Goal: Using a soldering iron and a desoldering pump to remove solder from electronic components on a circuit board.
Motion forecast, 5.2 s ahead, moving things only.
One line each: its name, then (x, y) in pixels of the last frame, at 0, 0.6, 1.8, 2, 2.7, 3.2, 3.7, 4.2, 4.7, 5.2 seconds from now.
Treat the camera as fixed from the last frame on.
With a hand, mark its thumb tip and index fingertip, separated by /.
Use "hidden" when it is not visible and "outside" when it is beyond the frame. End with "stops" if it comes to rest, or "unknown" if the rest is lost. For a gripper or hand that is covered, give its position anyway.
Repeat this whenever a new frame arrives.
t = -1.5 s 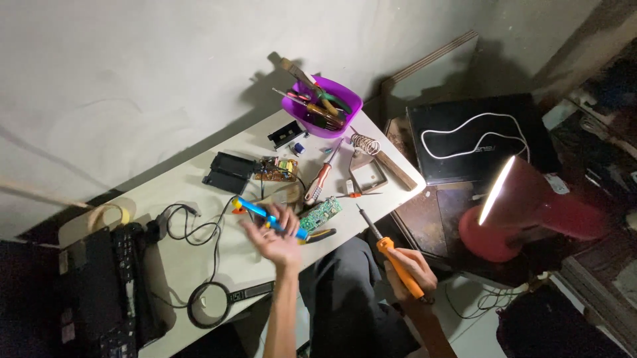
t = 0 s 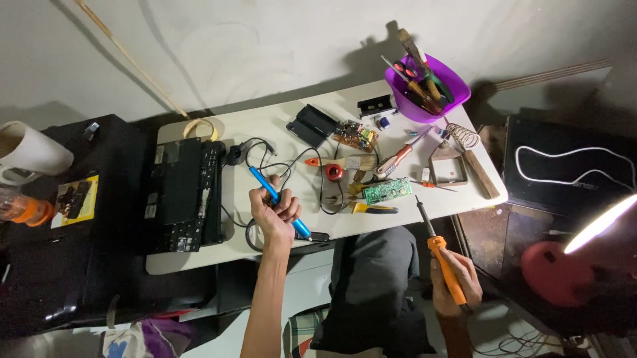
blue desoldering pump: (280, 203) (369, 152) (371, 158) (371, 158) (372, 158) (372, 158) (371, 159) (370, 159) (370, 160) (376, 158)
orange-handled soldering iron: (440, 254) (430, 247) (428, 242) stops
left hand: (266, 189)/(279, 188) (369, 144)/(365, 124) (375, 156)/(368, 141) (376, 156)/(367, 142) (377, 158)/(368, 141) (377, 157)/(368, 141) (374, 157)/(366, 142) (374, 159)/(362, 142) (372, 165)/(376, 157) (383, 162)/(363, 143)
right hand: (433, 259)/(443, 250) (425, 256)/(432, 243) (422, 249)/(427, 237) stops

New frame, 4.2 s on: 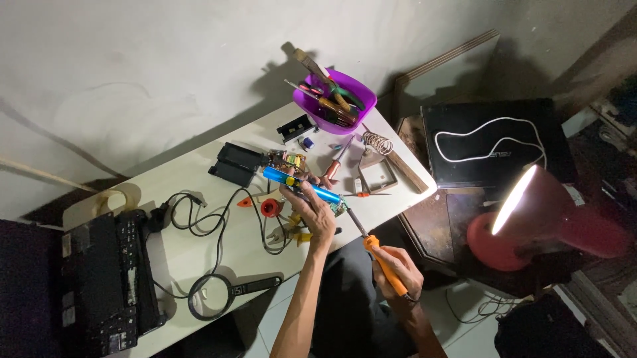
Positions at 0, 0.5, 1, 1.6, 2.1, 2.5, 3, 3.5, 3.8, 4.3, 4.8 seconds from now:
blue desoldering pump: (302, 186) (303, 186) (306, 185) (309, 189) (294, 199) (234, 276) (224, 279) (213, 272) (215, 262) (293, 191) (301, 185)
orange-handled soldering iron: (377, 253) (376, 253) (377, 254) (377, 254) (396, 257) (403, 265) (396, 269) (392, 266) (391, 264) (386, 259) (381, 255)
left hand: (306, 186)/(290, 171) (309, 187)/(305, 185) (313, 187)/(289, 174) (322, 185)/(310, 189) (289, 199)/(291, 188) (183, 270)/(235, 286) (189, 260)/(220, 289) (193, 265)/(207, 258) (194, 251)/(213, 261) (288, 184)/(284, 160) (313, 183)/(292, 174)
right hand: (374, 259)/(375, 248) (374, 261)/(374, 249) (373, 261)/(373, 249) (374, 262)/(373, 250) (393, 265)/(395, 252) (403, 271)/(404, 258) (394, 276)/(399, 263) (392, 275)/(394, 261) (391, 272)/(393, 259) (385, 268)/(385, 254) (378, 261)/(377, 249)

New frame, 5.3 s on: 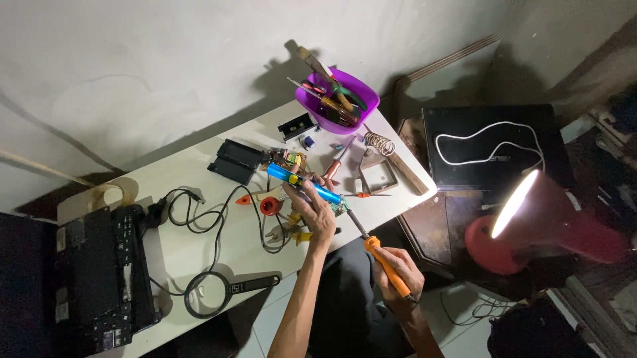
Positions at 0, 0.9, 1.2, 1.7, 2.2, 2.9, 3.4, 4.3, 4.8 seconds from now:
left hand: (316, 180)/(304, 184) (325, 181)/(304, 184) (308, 185)/(296, 168) (317, 185)/(299, 184) (323, 180)/(308, 183) (318, 183)/(297, 183) (322, 185)/(296, 184) (320, 186)/(286, 181) (315, 183)/(307, 184)

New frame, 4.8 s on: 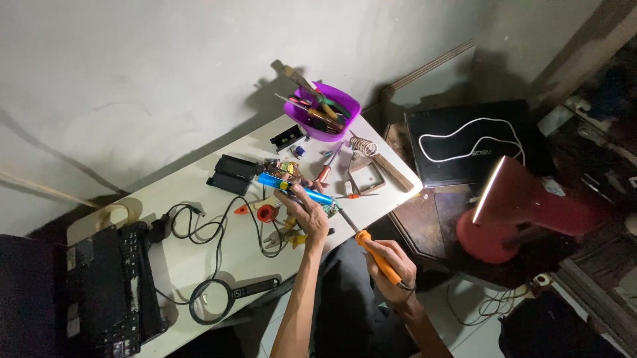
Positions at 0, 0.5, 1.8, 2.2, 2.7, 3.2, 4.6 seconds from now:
orange-handled soldering iron: (370, 247) (371, 247) (387, 225) (390, 225) (397, 208) (394, 196) (392, 191)
left hand: (308, 188)/(298, 188) (304, 189)/(294, 189) (304, 179)/(277, 175) (298, 186)/(276, 180) (306, 180)/(285, 171) (308, 178)/(287, 171) (305, 175)/(278, 173)
right hand: (368, 254)/(367, 243) (365, 254)/(367, 242) (382, 227)/(385, 215) (387, 226)/(389, 215) (406, 203)/(396, 202) (399, 189)/(391, 195) (393, 181)/(388, 198)

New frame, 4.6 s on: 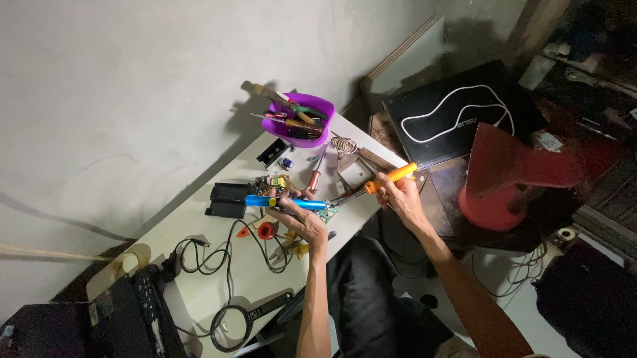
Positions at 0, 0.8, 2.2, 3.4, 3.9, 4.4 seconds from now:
blue desoldering pump: (286, 203) (285, 204) (289, 208) (227, 265) (230, 270) (206, 303)
orange-handled soldering iron: (380, 183) (380, 183) (385, 182) (393, 224) (418, 234) (418, 237)
left hand: (288, 187)/(264, 191) (288, 195)/(268, 193) (279, 202)/(271, 194) (180, 262)/(226, 274) (199, 262)/(231, 277) (187, 305)/(199, 299)
right hand: (378, 173)/(377, 191) (381, 175)/(378, 186) (387, 172)/(385, 185) (397, 225)/(390, 219) (421, 233)/(415, 229) (424, 238)/(416, 233)

